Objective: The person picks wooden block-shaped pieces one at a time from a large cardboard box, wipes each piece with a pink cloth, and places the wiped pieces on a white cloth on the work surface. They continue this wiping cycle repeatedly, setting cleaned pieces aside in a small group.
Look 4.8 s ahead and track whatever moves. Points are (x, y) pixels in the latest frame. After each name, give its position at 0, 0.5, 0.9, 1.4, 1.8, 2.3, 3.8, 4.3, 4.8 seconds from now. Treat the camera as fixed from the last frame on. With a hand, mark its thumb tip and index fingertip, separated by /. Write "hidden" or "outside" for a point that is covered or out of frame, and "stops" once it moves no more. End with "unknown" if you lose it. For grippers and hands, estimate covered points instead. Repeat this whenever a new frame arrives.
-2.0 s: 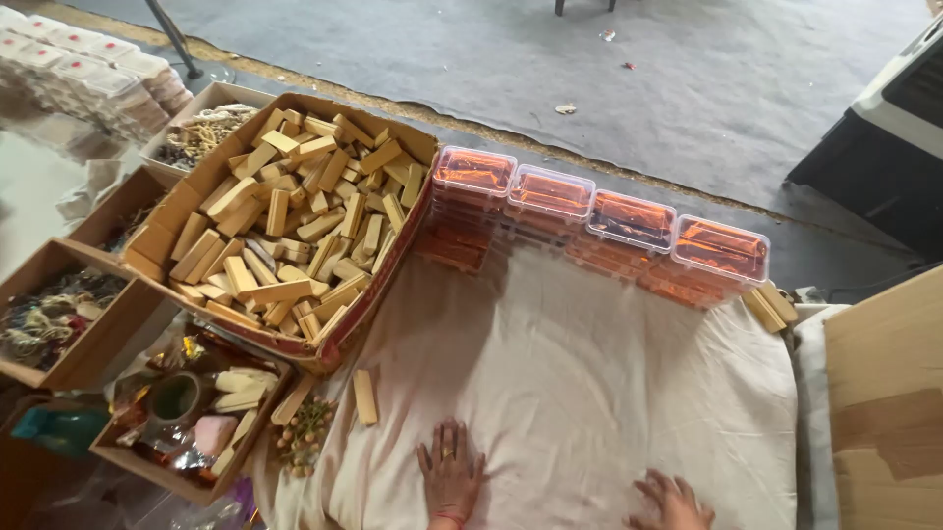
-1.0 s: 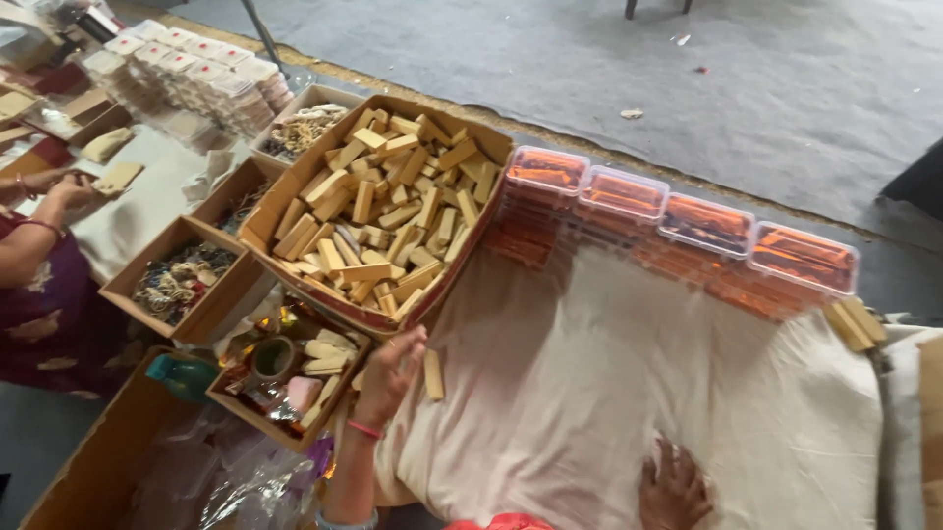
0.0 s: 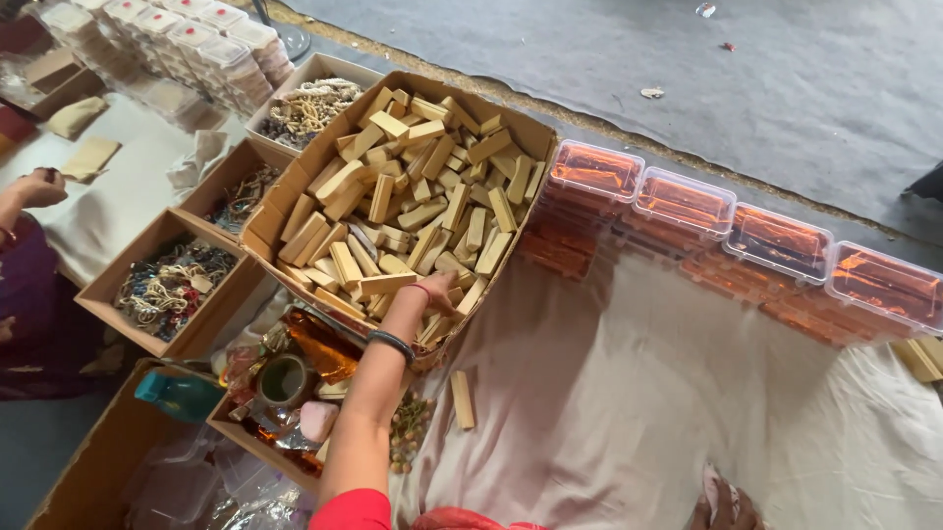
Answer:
light wooden block: hidden hidden hidden hidden hidden (612, 405) (630, 481) stops
grooved light wooden block: hidden hidden hidden hidden hidden (608, 393) (626, 443) stops
left hand: (450, 314)/(458, 274) (445, 311)/(446, 288) (455, 292)/(450, 267) (455, 296)/(446, 270) (459, 268)/(447, 253) (611, 422)/(601, 404) (507, 199)/(501, 187) (445, 241)/(440, 231) (498, 221)/(497, 213)

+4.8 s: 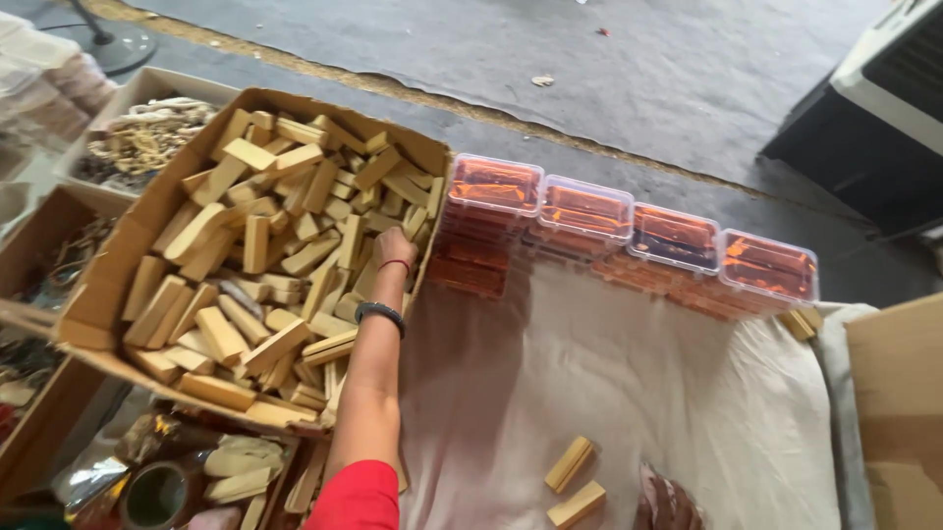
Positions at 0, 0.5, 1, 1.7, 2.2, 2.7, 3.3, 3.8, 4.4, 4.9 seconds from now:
pink cloth: (650, 490) (655, 489) (649, 485) (652, 503) (657, 519) (704, 519) outside outside outside outside
light wooden block: (576, 505) (576, 505) (576, 505) (576, 505) (576, 505) (576, 505) (621, 504) (708, 529) stops
grooved light wooden block: (569, 464) (569, 464) (569, 464) (569, 464) (569, 464) (569, 464) (569, 464) (570, 446) (679, 509) (705, 505)
light wooden block: hidden (383, 230) (429, 367) (604, 405) (622, 431) (622, 431) (622, 431) (622, 431) (622, 431) (607, 426)
tan wooden block: hidden (396, 237) (474, 346) (638, 430) (664, 437) stops
left hand: (408, 240)/(405, 230) (383, 258)/(378, 255) (448, 374)/(446, 373) (613, 430)/(594, 416) outside/(560, 483) outside (603, 516)/(594, 499) (551, 453)/(544, 438) (661, 525)/(648, 487) (589, 449)/(579, 439)
right hand: (648, 495)/(661, 479) (652, 494)/(665, 476) (644, 492)/(658, 471) (655, 519)/(661, 487) outside/(660, 510) (700, 525)/(706, 509) outside/(676, 529) outside outside outside

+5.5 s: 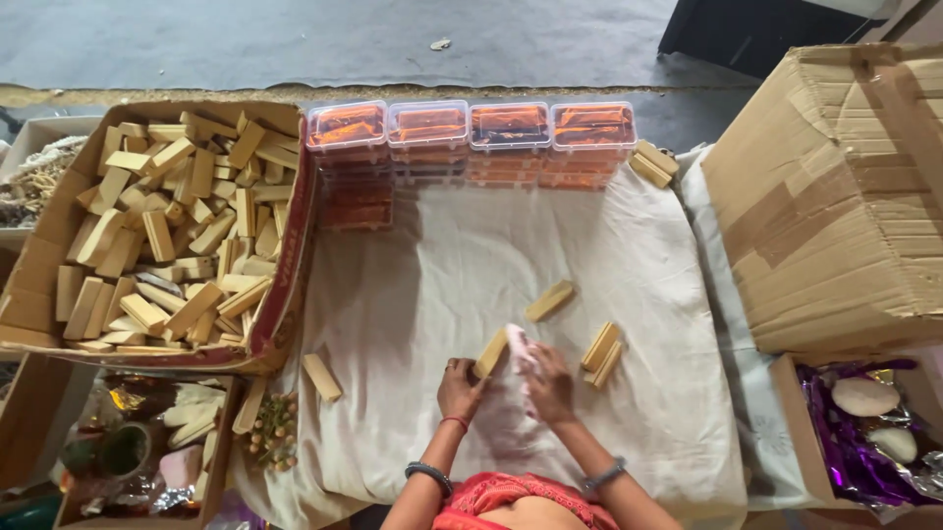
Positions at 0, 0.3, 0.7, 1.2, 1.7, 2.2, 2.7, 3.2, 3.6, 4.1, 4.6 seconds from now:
pink cloth: (520, 358) (472, 359) (468, 363) (471, 360) (495, 333) (467, 358) (475, 327) (484, 323) (466, 343) (489, 337) (505, 384)
light wooden block: (491, 355) (495, 341) (491, 345) (493, 345) (482, 352) (487, 342) (467, 357) (473, 356) (490, 337) (478, 356) (478, 352)
left hand: (489, 378)/(476, 364) (475, 372)/(470, 365) (477, 376)/(468, 376) (479, 383)/(468, 376) (478, 366)/(474, 355) (475, 386)/(474, 377) (458, 360)/(465, 360) (454, 358)/(467, 363) (453, 358)/(466, 364) (471, 354)/(478, 350) (463, 356)/(474, 359)
right hand: (525, 366)/(529, 352) (480, 372)/(473, 352) (479, 374)/(471, 353) (488, 373)/(476, 355) (504, 336)/(496, 317) (474, 378)/(466, 359) (474, 345)/(472, 325) (484, 337)/(486, 317) (473, 361)/(468, 339) (489, 336)/(489, 320) (511, 368)/(508, 357)

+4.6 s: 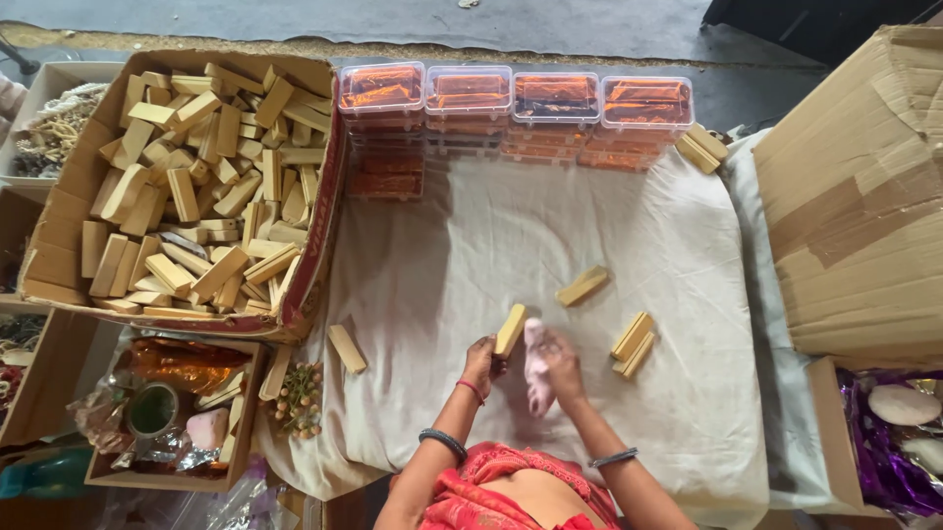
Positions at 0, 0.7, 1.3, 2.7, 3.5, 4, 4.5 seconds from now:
pink cloth: (536, 365) (533, 326) (499, 330) (513, 365) (504, 349) (506, 339) (519, 310)
left hand: (493, 335)/(504, 338) (526, 334)/(525, 332) (487, 306)/(494, 316) (500, 351)/(507, 347) (506, 360)/(496, 348) (509, 356)/(497, 351) (513, 356)/(509, 334)
right hand: (543, 350)/(540, 339) (554, 341)/(552, 322) (535, 360)/(536, 323) (514, 383)/(514, 354) (518, 365)/(503, 346) (517, 353)/(503, 336) (524, 323)/(513, 302)

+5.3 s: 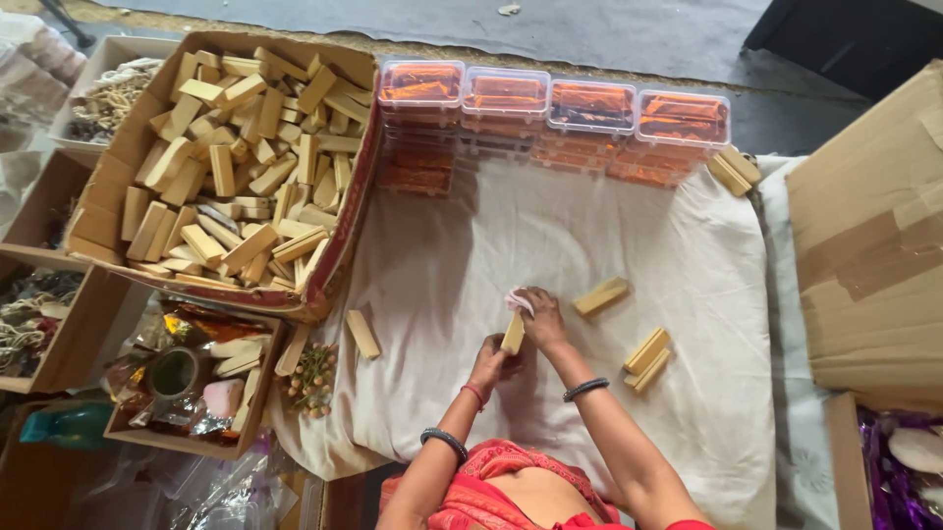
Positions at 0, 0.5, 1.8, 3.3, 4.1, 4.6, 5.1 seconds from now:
pink cloth: (519, 302) (516, 318) (517, 343) (529, 304) (520, 337) (539, 311) (555, 299)
light wooden block: (514, 331) (511, 340) (505, 315) (522, 327) (517, 310) (528, 310) (541, 311)
left hand: (512, 349)/(511, 339) (507, 350)/(511, 335) (504, 336)/(501, 331) (523, 349)/(516, 334) (507, 332)/(506, 315) (524, 336)/(534, 331) (535, 333)/(546, 322)
right hand: (520, 310)/(514, 292) (519, 336)/(509, 317) (518, 352)/(514, 334) (530, 316)/(523, 299) (516, 343)/(517, 321) (527, 323)/(533, 300) (551, 294)/(554, 287)

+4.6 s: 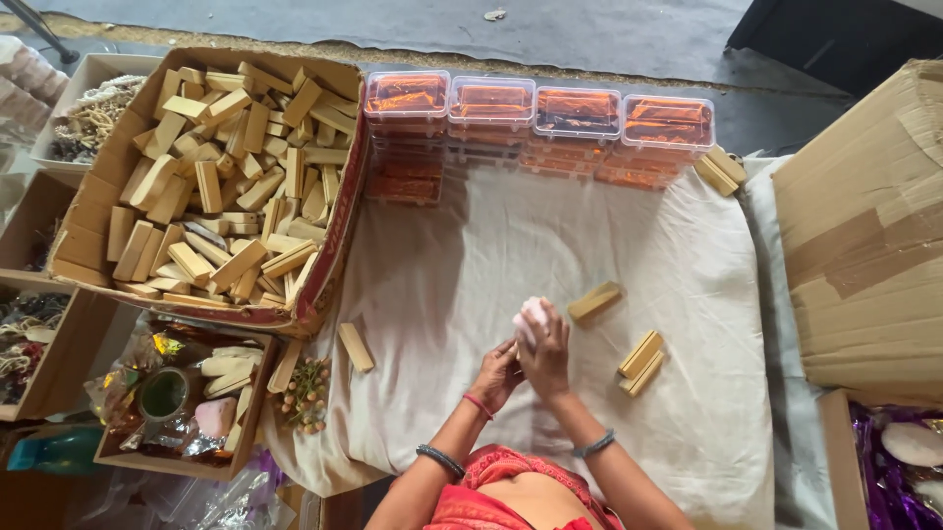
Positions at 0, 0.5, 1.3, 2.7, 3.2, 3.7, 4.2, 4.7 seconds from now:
pink cloth: (530, 319) (547, 306) (521, 341) (549, 344) (538, 303) (514, 364) (527, 344) (515, 347)
light wooden block: (520, 319) (532, 320) (518, 317) (501, 322) (525, 338) (501, 324) (512, 319) (501, 324)
left hand: (517, 345)/(527, 339) (527, 342)/(538, 330) (495, 320)/(524, 329) (485, 310)/(503, 307) (532, 342)/(538, 339) (489, 315)/(504, 314) (501, 321)/(520, 322) (488, 316)/(514, 322)
right hand: (519, 332)/(524, 309) (542, 302)/(545, 294) (514, 366)/(510, 342) (539, 358)/(534, 343) (529, 305)/(529, 293) (515, 374)/(514, 348) (520, 353)/(522, 328) (512, 352)/(520, 326)

